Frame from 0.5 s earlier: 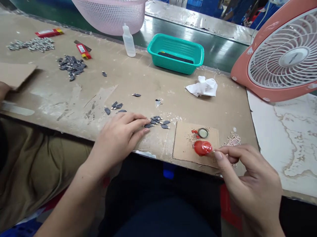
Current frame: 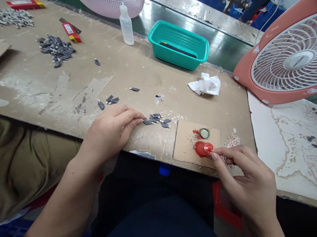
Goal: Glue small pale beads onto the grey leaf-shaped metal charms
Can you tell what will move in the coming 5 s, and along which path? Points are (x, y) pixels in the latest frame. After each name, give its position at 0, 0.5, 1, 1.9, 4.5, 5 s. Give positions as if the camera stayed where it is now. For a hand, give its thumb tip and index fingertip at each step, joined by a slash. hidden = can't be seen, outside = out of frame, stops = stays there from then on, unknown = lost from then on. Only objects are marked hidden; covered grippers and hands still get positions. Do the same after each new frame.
grey leaf-shaped charm: (147, 122) (150, 132) (209, 187) (213, 191) hidden hidden
small pale bead: (210, 153) (215, 153) (234, 180) (216, 190) hidden hidden
small pale bead: hidden hidden hidden hidden (237, 160) (233, 167)
left hand: (140, 119)/(144, 121) (145, 130)/(152, 131) (210, 189)/(208, 185) (225, 209)/(218, 190) (144, 123)/(146, 107) (233, 195)/(239, 200)
right hand: (215, 156)/(214, 154) (220, 157)/(221, 154) (233, 179)/(234, 182) (217, 191)/(222, 194) (243, 163)/(238, 161) (257, 186)/(250, 185)

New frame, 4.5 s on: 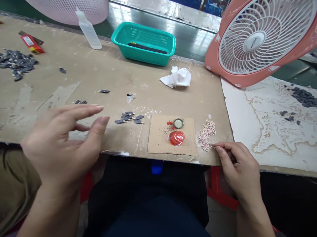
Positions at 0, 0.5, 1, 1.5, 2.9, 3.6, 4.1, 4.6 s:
grey leaf-shaped charm: (119, 121) (119, 121) (119, 121) (119, 121) (105, 132) (160, 166) (174, 174) (174, 173)
small pale bead: (212, 146) (206, 153) (197, 162) (184, 175) (178, 143) (197, 154) (182, 175) (181, 173)
left hand: (109, 125)/(103, 108) (188, 178)/(193, 181) (190, 178)/(181, 188) (179, 174)/(178, 183) (105, 124)/(117, 126) (164, 172)/(156, 165) (183, 183)/(176, 172) (183, 183)/(176, 173)
right hand: (217, 148)/(214, 147) (221, 166)/(216, 167) (191, 187)/(181, 178) (185, 178)/(182, 174) (182, 143)/(183, 144) (196, 152)/(194, 155) (186, 174)/(183, 176) (183, 172)/(181, 174)

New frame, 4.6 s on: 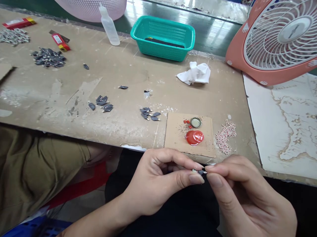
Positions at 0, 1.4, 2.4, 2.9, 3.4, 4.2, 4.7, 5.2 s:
crumpled white tissue: (195, 74) (195, 74) (190, 75) (174, 82) (187, 89) (202, 72) stops
grey leaf-shaped charm: (201, 172) (195, 174) (145, 66) (143, 65) (140, 59) hidden hidden hidden
small pale bead: (206, 172) hidden (150, 66) hidden hidden hidden hidden hidden
left hand: (210, 184)/(206, 173) (194, 174)/(200, 179) (149, 72)/(149, 64) (146, 74)/(143, 69) (133, 80)/(142, 70) (101, 84)/(96, 72) unknown
right hand: (207, 172)/(207, 174) (202, 175)/(198, 175) (176, 57)/(175, 66) (149, 57)/(149, 72) (155, 27)/(163, 58) (225, 77)/(220, 77) (245, 146)/(238, 144) (234, 149)/(227, 144)

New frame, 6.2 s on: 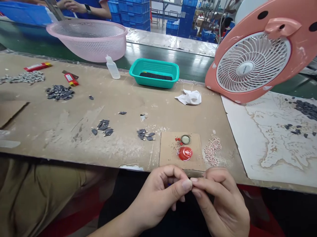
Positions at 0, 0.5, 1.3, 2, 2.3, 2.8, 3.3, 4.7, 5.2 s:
grey leaf-shaped charm: hidden hidden hidden (140, 149) (160, 166) (175, 178) (179, 180) (180, 183) hidden
small pale bead: hidden hidden (191, 156) (189, 156) (205, 154) (190, 182) (185, 182) hidden hidden
left hand: (198, 182)/(189, 193) (185, 177)/(182, 192) (141, 140)/(140, 143) (139, 150)/(145, 148) (162, 168)/(158, 165) (185, 188)/(175, 176) (189, 194)/(178, 180) (188, 189)/(183, 189) unknown
right hand: (198, 187)/(193, 182) (189, 183)/(187, 183) (196, 157)/(194, 157) (194, 157)/(193, 158) (207, 153)/(205, 156) (192, 180)/(191, 186) (188, 179)/(188, 187) (185, 183)/(181, 183) (224, 163)/(220, 158)

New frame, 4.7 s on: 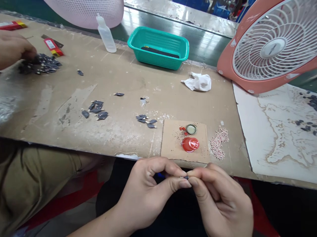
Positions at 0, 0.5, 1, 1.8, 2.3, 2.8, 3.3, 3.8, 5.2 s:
small pale bead: hidden hidden (224, 150) (220, 195) (212, 179) (204, 166) (197, 148) (194, 149) (204, 175)
right hand: (190, 177)/(187, 178) (229, 156)/(225, 150) (228, 154)/(225, 154) (223, 193)/(223, 195) (200, 188)/(197, 188) (204, 167)/(204, 170) (203, 151)/(200, 151) (201, 152)/(198, 150) (206, 175)/(204, 178)

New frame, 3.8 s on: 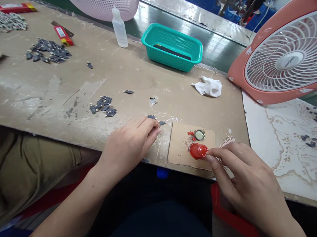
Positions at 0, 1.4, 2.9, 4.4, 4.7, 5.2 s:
grey leaf-shaped charm: hidden (212, 183) (206, 183) (200, 178) (204, 175) (207, 172)
small pale bead: (204, 155) (218, 185) hidden hidden (203, 170) (207, 168)
left hand: (155, 129)/(154, 130) (211, 187)/(219, 183) (203, 183)/(214, 185) (199, 178)/(210, 179) (205, 174)/(203, 169) (208, 170)/(202, 167)
right hand: (211, 160)/(209, 158) (221, 185)/(219, 190) (209, 183)/(206, 182) (201, 172)/(198, 181) (211, 172)/(201, 169) (230, 170)/(221, 166)

